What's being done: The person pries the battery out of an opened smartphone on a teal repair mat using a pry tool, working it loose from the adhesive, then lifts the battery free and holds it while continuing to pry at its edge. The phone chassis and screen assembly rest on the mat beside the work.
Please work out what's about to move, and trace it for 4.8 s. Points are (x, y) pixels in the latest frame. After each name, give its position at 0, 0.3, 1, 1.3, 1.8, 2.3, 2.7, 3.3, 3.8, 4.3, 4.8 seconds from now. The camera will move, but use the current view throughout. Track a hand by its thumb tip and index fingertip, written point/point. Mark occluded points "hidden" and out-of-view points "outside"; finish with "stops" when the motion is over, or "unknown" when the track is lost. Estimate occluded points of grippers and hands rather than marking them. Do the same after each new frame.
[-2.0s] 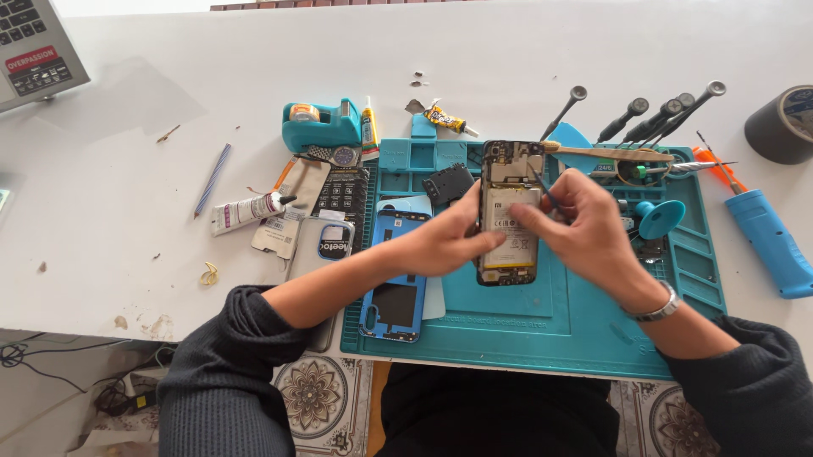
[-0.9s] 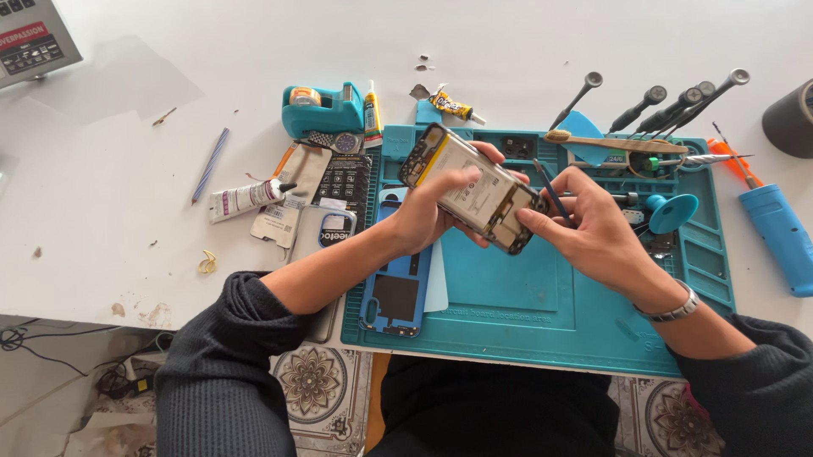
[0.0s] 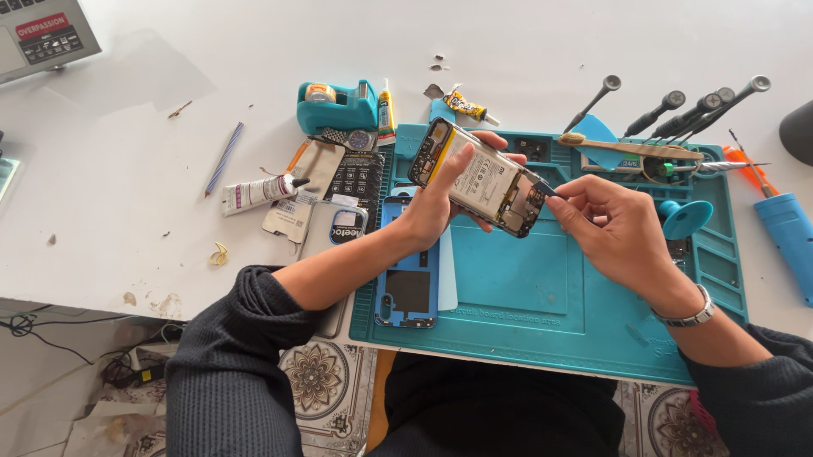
opened smartphone chassis: (480, 179) (481, 170) (489, 182) (485, 180) (481, 175) (467, 164) (468, 164) (470, 166) (475, 171) stops
white phone battery with yellow edge: (473, 174) (472, 166) (479, 176) (475, 176) (471, 173) (458, 162) (458, 160) (461, 164) (467, 168) stops
thin blue pry tool: (565, 201) (564, 198) (562, 210) (566, 217) (609, 225) (606, 174) (549, 206) (541, 230) (566, 205) (568, 214) (570, 216)
left hand: (465, 144)/(503, 144) (451, 138)/(494, 129) (513, 202)/(524, 147) (507, 201)/(517, 151) (507, 202)/(513, 146) (497, 186)/(494, 129) (500, 183)/(492, 130) (502, 186)/(497, 131) (505, 193)/(504, 136) stops
right hand: (552, 205)/(554, 203) (555, 201)/(557, 201) (550, 206)/(552, 215) (549, 214)/(555, 217) (601, 175)/(594, 195) (652, 161)/(629, 166) (580, 210)/(569, 204) (549, 240)/(531, 228) (563, 208)/(549, 206) (549, 216)/(554, 209) (553, 217)/(558, 210)

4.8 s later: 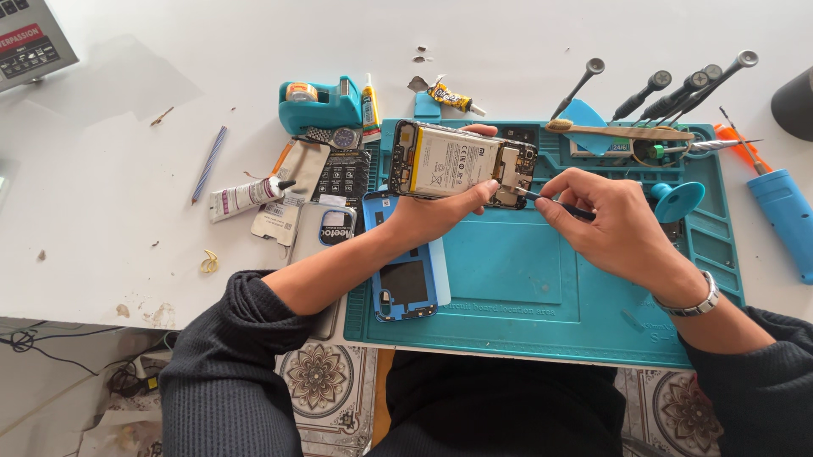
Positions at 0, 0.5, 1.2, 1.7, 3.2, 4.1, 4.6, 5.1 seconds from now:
white phone battery with yellow edge: (453, 163) (455, 166) (455, 167) (457, 169) (454, 165) (457, 169) (466, 176) (461, 163)
left hand: (494, 186)/(492, 131) (493, 191)/(493, 136) (493, 190)/(494, 139) (494, 192)/(498, 141) (493, 182)/(490, 132) (494, 190)/(496, 138) (499, 198)/(505, 146) (495, 188)/(501, 137)

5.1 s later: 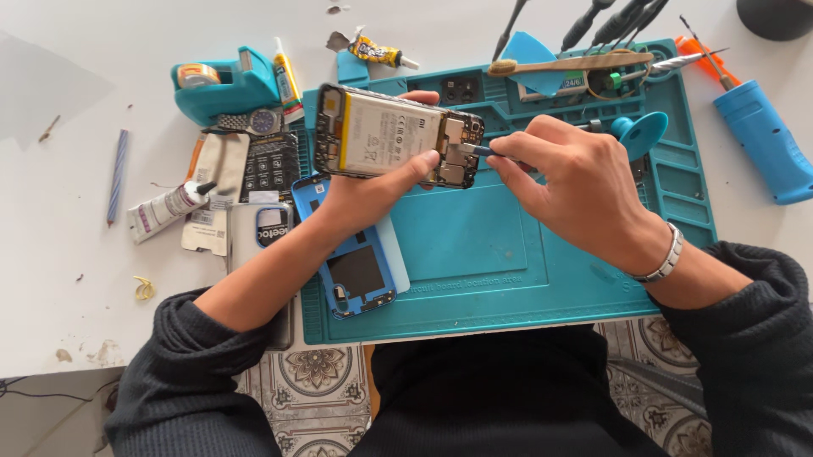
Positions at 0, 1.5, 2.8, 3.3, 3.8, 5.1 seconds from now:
thin blue pry tool: (508, 156) (516, 166) (517, 168) (512, 168) (512, 169) (512, 175)
left hand: (435, 160)/(431, 98) (440, 170)/(437, 110) (435, 169)/(431, 107) (428, 165)/(427, 104) (427, 164)/(426, 105) (433, 174)/(434, 117)
right hand: (494, 164)/(501, 153) (495, 174)/(500, 161) (490, 169)/(500, 168) (486, 169)/(494, 167) (483, 172)/(493, 170) (484, 180)/(495, 174)

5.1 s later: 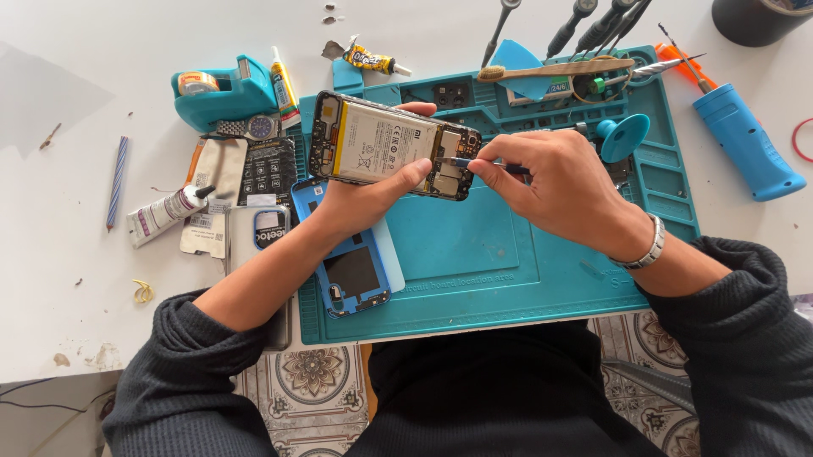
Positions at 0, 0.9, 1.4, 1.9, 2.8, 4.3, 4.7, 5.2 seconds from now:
opened smartphone chassis: (394, 146) (393, 139) (392, 137) (395, 140) (406, 160) (415, 170) (407, 170) (402, 177)
white phone battery with yellow edge: (385, 145) (382, 138) (381, 136) (383, 139) (398, 157) (408, 167) (400, 165) (395, 169)
thin blue pry tool: (502, 168) (490, 197) (477, 221) (490, 191) (524, 146) (517, 168) (516, 170) (514, 180)
left hand: (427, 167)/(427, 112) (423, 158)/(423, 102) (422, 154)/(422, 101) (423, 157)/(425, 103) (435, 176)/(448, 132) (432, 181)/(451, 144) (411, 161)/(447, 148) (390, 147)/(447, 165)
right hand: (475, 172)/(486, 166) (467, 220)/(439, 161) (463, 237)/(420, 180) (467, 207)/(438, 147) (507, 142)/(495, 125) (499, 180)/(476, 155) (500, 179)/(478, 158) (490, 185)/(469, 172)

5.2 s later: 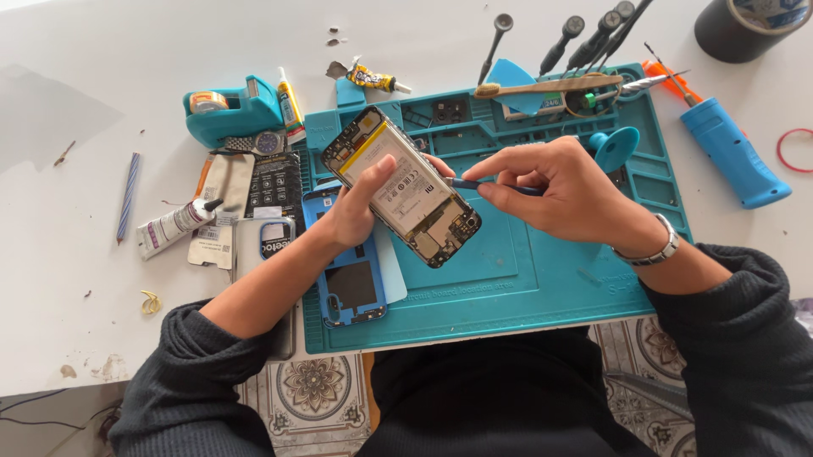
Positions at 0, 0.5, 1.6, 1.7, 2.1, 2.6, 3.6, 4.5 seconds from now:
opened smartphone chassis: (401, 187) (405, 182) (363, 121) (364, 123) (385, 130) (390, 122) (401, 184) (397, 184)
white phone battery with yellow edge: (395, 179) (413, 185) (529, 254) (522, 244) (523, 243) (520, 244) (536, 245) (536, 245)
thin blue pry tool: (508, 188) (511, 196) (519, 199) (507, 183) (495, 186) (486, 197) (498, 157) (519, 144)
left hand: (390, 159)/(444, 176) (431, 185)/(447, 166) (358, 144)/(338, 71) (326, 150)/(345, 73) (292, 114)/(356, 123) (351, 120)/(378, 74) (402, 156)/(431, 136) (396, 149)/(429, 139)
right hand: (485, 193)/(466, 181) (471, 212)/(459, 203) (495, 225)/(512, 207) (484, 215)/(500, 188) (484, 250)/(512, 185) (508, 255)/(508, 199) (486, 171)/(519, 181) (501, 166)/(548, 170)

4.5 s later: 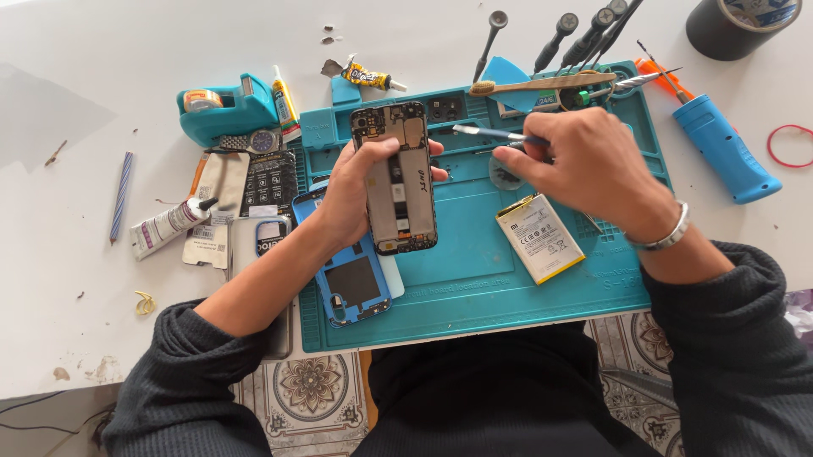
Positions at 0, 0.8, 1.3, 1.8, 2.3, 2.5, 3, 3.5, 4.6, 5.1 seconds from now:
opened smartphone chassis: (395, 178) (430, 255) (444, 259) (460, 247) (464, 253) (465, 252) (473, 241) (474, 253) (497, 253) (497, 253)
white phone battery with yellow edge: (540, 239) (534, 229) (516, 176) (530, 122) (523, 130) (520, 131) (514, 141) (514, 141) (492, 159) (437, 187)
thin blue pry tool: (516, 137) (520, 174) (532, 122) (584, 60) (570, 69) (566, 70) (558, 75) (558, 78) (538, 95) (524, 101)
blue phone back cover: (343, 254) (337, 247) (329, 244) (328, 245) (328, 245) (329, 241) (334, 247) (335, 247) (341, 247) (346, 251)
left hand: (393, 142)/(426, 132) (459, 221)/(450, 185) (412, 339)/(474, 188) (446, 311)/(463, 172) (434, 346)/(489, 255) (426, 315)/(447, 266) (463, 329)/(451, 293) (459, 335)/(455, 299) (476, 244)/(426, 225) (440, 169)/(455, 169)
right hand: (498, 159)/(544, 163) (522, 182)/(528, 176) (527, 130)/(544, 126) (574, 74)/(592, 89) (565, 85)/(581, 98) (561, 87)/(577, 98) (553, 93)/(569, 100) (552, 95)/(567, 101) (533, 115)/(544, 125) (519, 118)/(529, 126)

